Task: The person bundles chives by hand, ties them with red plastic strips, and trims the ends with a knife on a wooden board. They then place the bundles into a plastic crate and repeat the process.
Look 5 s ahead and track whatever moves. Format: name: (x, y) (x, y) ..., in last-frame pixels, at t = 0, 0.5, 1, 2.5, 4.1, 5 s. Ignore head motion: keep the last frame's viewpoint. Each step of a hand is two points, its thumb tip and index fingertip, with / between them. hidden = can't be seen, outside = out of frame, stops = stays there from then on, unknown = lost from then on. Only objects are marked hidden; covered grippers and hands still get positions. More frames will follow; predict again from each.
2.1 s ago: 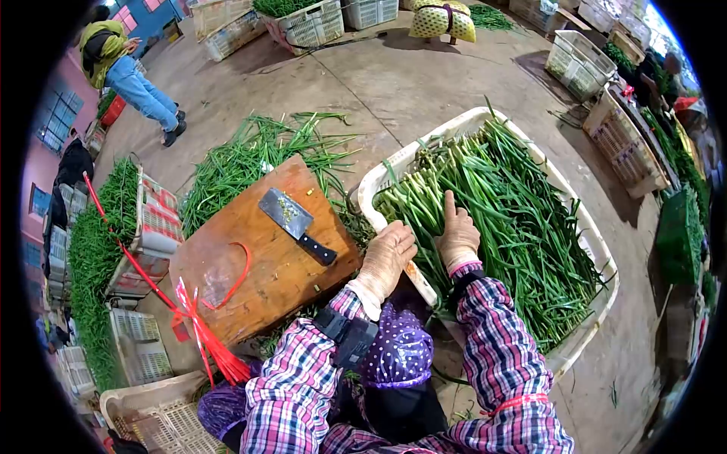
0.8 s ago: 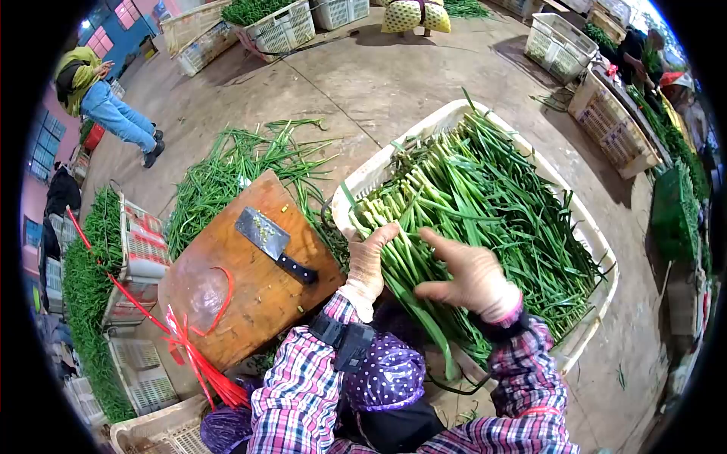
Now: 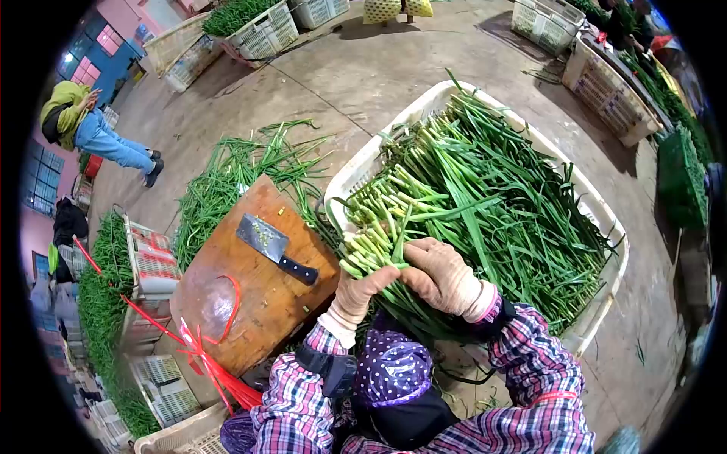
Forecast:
bunch of green chives: (398, 276) (409, 302) (387, 330) (275, 267) (292, 404) (174, 284)
left hand: (394, 271)/(387, 240) (374, 285)/(372, 250) (348, 330)/(356, 280) (157, 292)/(169, 267) outside/(235, 434) (229, 350)/(202, 304)
right hand: (403, 271)/(402, 252) (445, 197)/(435, 186) (398, 241)/(368, 237) (521, 289)/(520, 281) (328, 384)/(290, 368) (132, 331)/(141, 317)

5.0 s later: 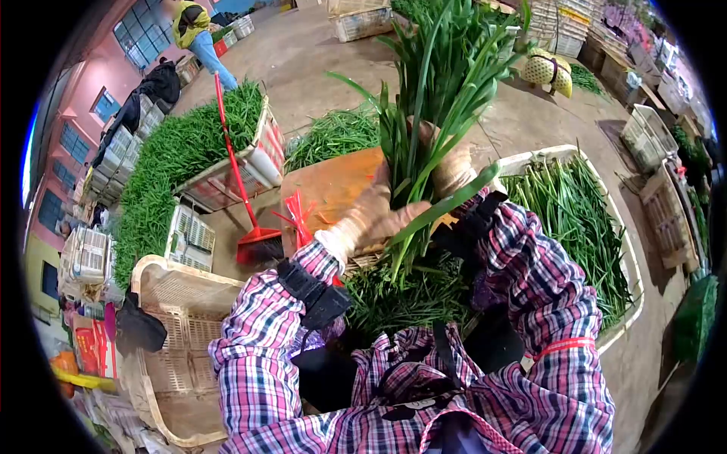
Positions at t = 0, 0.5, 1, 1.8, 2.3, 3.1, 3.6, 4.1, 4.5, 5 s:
bunch of green chives: (429, 131) (405, 107) (417, 136) (344, 241) (289, 305) (287, 302) (313, 301) (321, 295) (343, 292) (344, 297)
single long thin green stalk: hidden hidden hidden hidden hidden (337, 278) (355, 266) (395, 220) (458, 236) (467, 243)
left hand: (410, 201)/(396, 167) (392, 133)/(387, 124) (409, 180)/(405, 164) (348, 256)/(363, 247) (250, 287)/(268, 254) (242, 276)/(255, 251) (277, 284)/(287, 257) (277, 272)/(292, 256) (290, 261)/(303, 248) (290, 268)/(304, 253)
right hand: (410, 121)/(409, 123) (393, 129)/(396, 104) (400, 156)/(404, 137) (347, 278)/(323, 228) (406, 247)/(391, 214) (375, 323)/(380, 310) (378, 299)/(383, 289) (390, 286)/(393, 279) (415, 277)/(417, 276) (430, 276)/(429, 273)

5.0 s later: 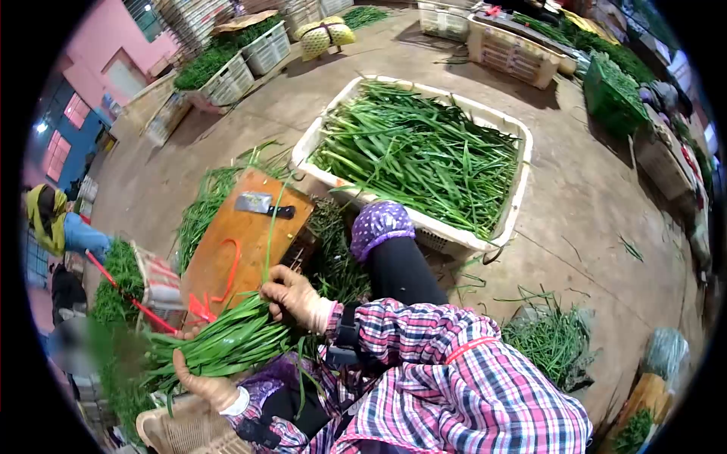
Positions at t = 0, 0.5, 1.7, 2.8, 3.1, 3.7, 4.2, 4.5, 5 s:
bunch of green chives: (227, 343) (220, 353) (217, 348) (210, 335) (218, 320) (241, 297) (255, 296) (264, 292) (272, 288)
single long thin green stalk: (270, 238) (275, 259) hidden hidden hidden hidden hidden hidden hidden
left hand: (177, 347)/(180, 332) (176, 367)/(178, 358) (178, 358)/(180, 351) (217, 330)/(210, 320) (228, 322)/(220, 308) (248, 301)/(246, 296) (257, 299)/(260, 296) (262, 300)/(262, 294) (272, 298)/(268, 294)
right hand: (263, 284)/(265, 282) (268, 268)/(268, 266) (543, 224)/(542, 221) (175, 334)/(169, 325) (197, 285)/(198, 281) (172, 312)/(162, 317) (202, 323)/(197, 319) (174, 295)/(171, 293) (106, 243)/(110, 238)

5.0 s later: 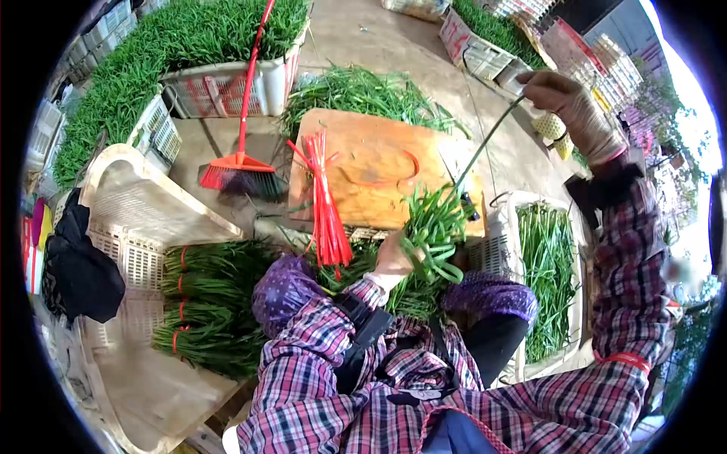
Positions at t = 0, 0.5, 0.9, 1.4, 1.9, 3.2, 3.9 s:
bunch of green chives: (429, 241) (429, 245) (384, 237) (386, 212) (390, 219) (368, 231) (282, 226)
left hand: (421, 246)/(416, 237) (423, 250)/(419, 236) (392, 214)/(391, 211) (352, 149)/(364, 155) (353, 157)/(366, 159) (374, 209)/(377, 206) (199, 209)/(219, 198)
right hand: (530, 90)/(526, 90) (463, 147)/(448, 141) (527, 171)/(508, 145) (490, 261)/(481, 256) (468, 304)/(470, 295) (419, 274)/(423, 264) (562, 265)/(562, 264)

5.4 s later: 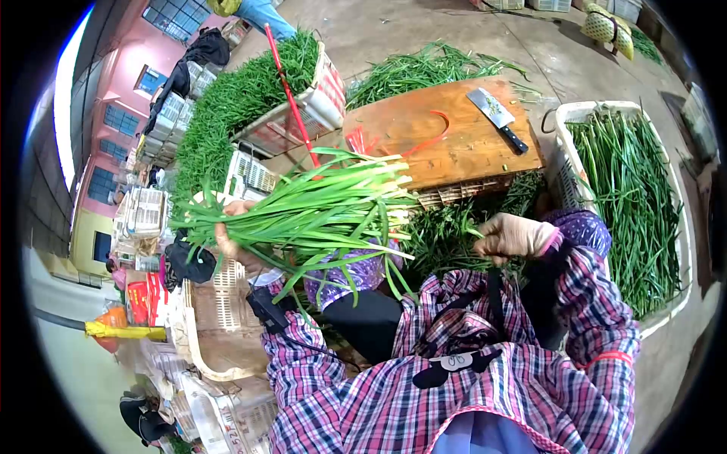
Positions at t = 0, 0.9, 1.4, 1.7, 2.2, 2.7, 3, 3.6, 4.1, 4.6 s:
bunch of green chives: (309, 213) (342, 240) (322, 266) (341, 275) (324, 239) (320, 205) (323, 206) (323, 206) (312, 206) (313, 214)
left hand: (219, 211)/(230, 210) (222, 217)/(238, 232) (197, 248)/(218, 266) (216, 215)/(241, 245) (222, 192)/(225, 200) (238, 207)/(256, 193) (243, 214)/(261, 195) (243, 224)/(260, 202) (225, 229)/(245, 204) (225, 221)/(243, 200)
right hand: (477, 244)/(487, 256) (423, 222)/(425, 210) (462, 200)/(450, 151) (398, 256)/(381, 230) (445, 249)/(440, 253) (440, 256)/(434, 206) (420, 218)/(416, 204) (410, 216)/(410, 207) (463, 267)/(466, 274) (401, 217)/(418, 206)

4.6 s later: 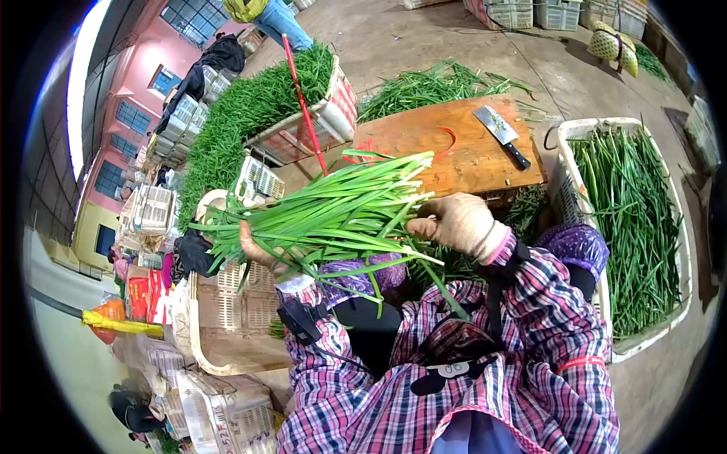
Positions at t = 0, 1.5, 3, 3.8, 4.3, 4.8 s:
bunch of green chives: (324, 218) (341, 220) (332, 226) (329, 230) (339, 234) (334, 240)
left hand: (239, 218)/(257, 200) (258, 214)/(276, 198) (243, 211)/(261, 199) (248, 207)/(261, 208) (250, 206)/(257, 211) (246, 210)/(250, 211)
right hand: (408, 223)/(424, 214) (439, 225)/(444, 211) (473, 268)/(471, 258) (484, 272)/(482, 263) (435, 240)/(434, 213) (449, 256)/(451, 264)

